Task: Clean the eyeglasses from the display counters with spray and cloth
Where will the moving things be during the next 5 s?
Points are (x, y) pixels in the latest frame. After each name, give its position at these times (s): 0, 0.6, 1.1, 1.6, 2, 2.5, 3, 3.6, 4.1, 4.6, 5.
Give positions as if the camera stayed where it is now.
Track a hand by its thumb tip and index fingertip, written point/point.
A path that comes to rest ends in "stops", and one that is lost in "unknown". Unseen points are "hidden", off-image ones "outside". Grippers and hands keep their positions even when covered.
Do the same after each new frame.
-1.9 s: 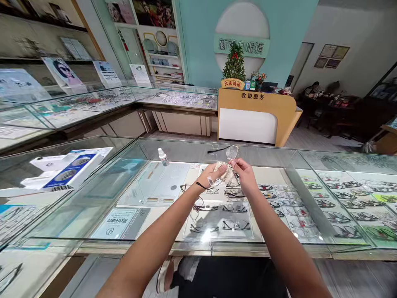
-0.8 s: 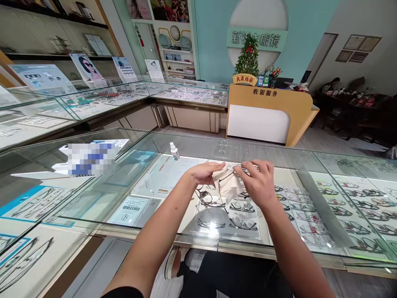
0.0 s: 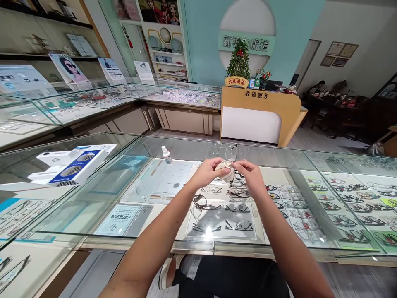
cream cleaning cloth: (226, 171) (231, 173) (233, 174) (234, 174) (232, 177) (231, 177) (227, 176) (226, 177) (222, 169) (226, 162) (229, 163)
left hand: (232, 172)/(227, 171) (233, 168)/(230, 177) (235, 168)/(235, 173) (238, 175)/(237, 172) (235, 166)/(232, 173) (234, 165)/(230, 173) (232, 163)/(227, 172) (230, 171)/(225, 177) (220, 155)/(226, 166) (225, 159)/(226, 161) (226, 160)/(226, 162)
right hand: (234, 164)/(233, 166) (238, 163)/(236, 163) (236, 163)/(234, 163) (238, 162)/(236, 162) (236, 163)/(235, 165) (235, 163)/(234, 166) (238, 165)/(231, 163) (236, 167)/(229, 162) (244, 164)/(238, 161) (238, 164)/(237, 165) (233, 168)/(233, 171)

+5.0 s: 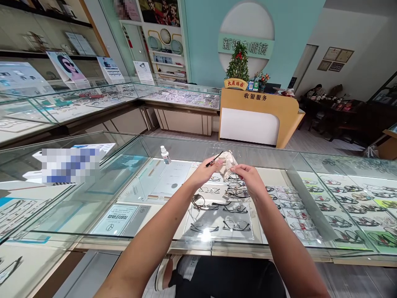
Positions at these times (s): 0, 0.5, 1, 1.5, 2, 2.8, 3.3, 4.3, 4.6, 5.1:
thin half-rim eyeglasses: (226, 164) (220, 166) (217, 168) (218, 169) (215, 167) (235, 155) (243, 153) (236, 151) stops
cream cleaning cloth: (228, 163) (231, 166) (227, 166) (223, 164) (225, 165) (190, 152) (198, 153) (188, 167) stops
left hand: (224, 160)/(225, 162) (229, 169)/(229, 168) (224, 159)/(224, 166) (226, 163)/(223, 162) (222, 155)/(221, 163) (192, 150)/(192, 150) (203, 154)/(202, 151) (229, 167)/(225, 158) (229, 167)/(225, 153) (228, 169)/(225, 163)
right hand: (231, 169)/(231, 171) (228, 174)/(230, 174) (225, 175)/(229, 176) (228, 172)/(228, 175) (224, 174)/(226, 177) (235, 164)/(233, 165) (249, 157)/(248, 157) (242, 160)/(241, 159) stops

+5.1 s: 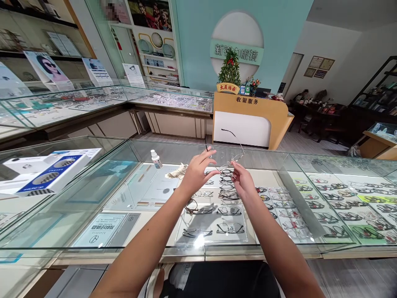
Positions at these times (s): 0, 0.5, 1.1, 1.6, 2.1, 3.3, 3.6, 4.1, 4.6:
thin half-rim eyeglasses: (227, 156) (228, 157) (230, 159) (223, 160) (222, 123) (220, 117) (224, 116) (224, 118) (228, 121)
left hand: (220, 171)/(217, 166) (222, 174)/(220, 173) (221, 175)/(216, 170) (205, 157)/(206, 159) (183, 114)/(191, 116) (184, 105)/(192, 103) (185, 106)/(191, 105) (185, 111)/(181, 110) (187, 105)/(184, 116)

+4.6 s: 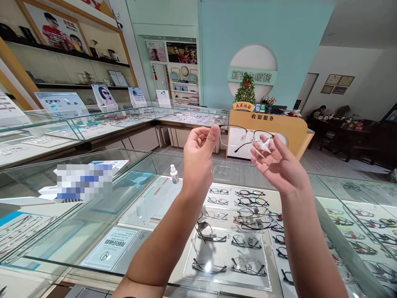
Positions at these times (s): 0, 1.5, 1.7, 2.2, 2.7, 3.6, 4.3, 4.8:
thin half-rim eyeglasses: (254, 138) (254, 137) (254, 136) (247, 135) (250, 137) (240, 137) (239, 141) (242, 137)
left hand: (219, 123)/(211, 134) (224, 125)/(223, 133) (221, 125)/(220, 132) (214, 122)/(215, 129) (219, 123)/(222, 130) (216, 123)/(225, 130) (219, 129)/(226, 134) (240, 137)/(238, 145)
right hand: (276, 133)/(264, 138) (294, 135)/(283, 136) (290, 134)/(278, 134) (284, 130)/(268, 130) (284, 130)/(264, 134) (269, 136)/(259, 139) (261, 138)/(254, 141) (262, 142)/(257, 135)

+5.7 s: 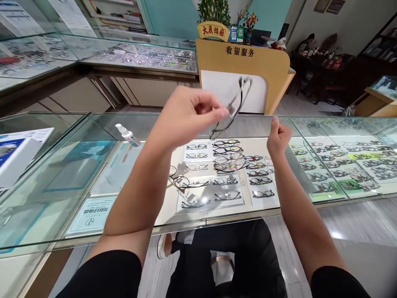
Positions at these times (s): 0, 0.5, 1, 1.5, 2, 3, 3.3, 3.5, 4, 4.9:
thin half-rim eyeglasses: (234, 106) (237, 176) (235, 177) (231, 178) stops
eyeglasses with dark temples: (230, 163) (230, 163) (230, 163) (230, 163) (239, 165) (203, 126) (208, 132) (213, 135) stops
left hand: (228, 111)/(223, 119) (245, 172)/(238, 175) (243, 175)/(236, 174) (238, 165)/(232, 165) (234, 165)/(233, 169) (199, 131)/(199, 135) (203, 139)/(203, 142) (206, 141)/(206, 144) (209, 144)/(209, 146) (200, 136)/(199, 140)
right hand: (275, 115)/(275, 135) (270, 121)/(267, 139) (266, 121)/(263, 138) (261, 124)/(266, 140) (259, 135)/(259, 129) (236, 126)/(235, 126) (217, 140)/(219, 132) (215, 145)/(219, 133) (214, 146)/(217, 134) (225, 139)/(228, 132)

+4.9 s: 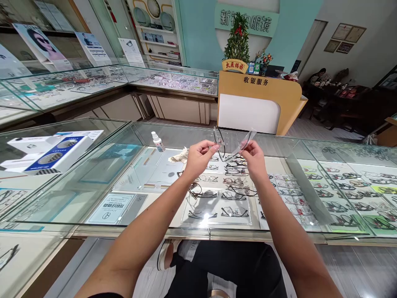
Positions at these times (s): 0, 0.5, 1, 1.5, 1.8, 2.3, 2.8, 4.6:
eyeglasses with dark temples: (228, 147) (214, 139) (226, 145) (221, 141) (223, 141) (225, 142) (222, 140) (241, 147)
small white spray bottle: (158, 142) (158, 142) (158, 142) (158, 142) (158, 142) (158, 142) (158, 142) (158, 130)
left hand: (220, 146)/(217, 150) (209, 139)/(208, 141) (220, 149)/(219, 152) (219, 150)/(218, 152) (216, 148)/(216, 150) (219, 152)/(218, 155) (221, 151)/(220, 156) (168, 129)/(163, 128)
right hand: (240, 151)/(243, 146) (245, 151)/(247, 147) (239, 156)/(240, 152) (228, 156)/(230, 151) (230, 157)/(230, 152) (235, 155)/(237, 140) (231, 156)/(234, 140) (231, 153)/(230, 156)

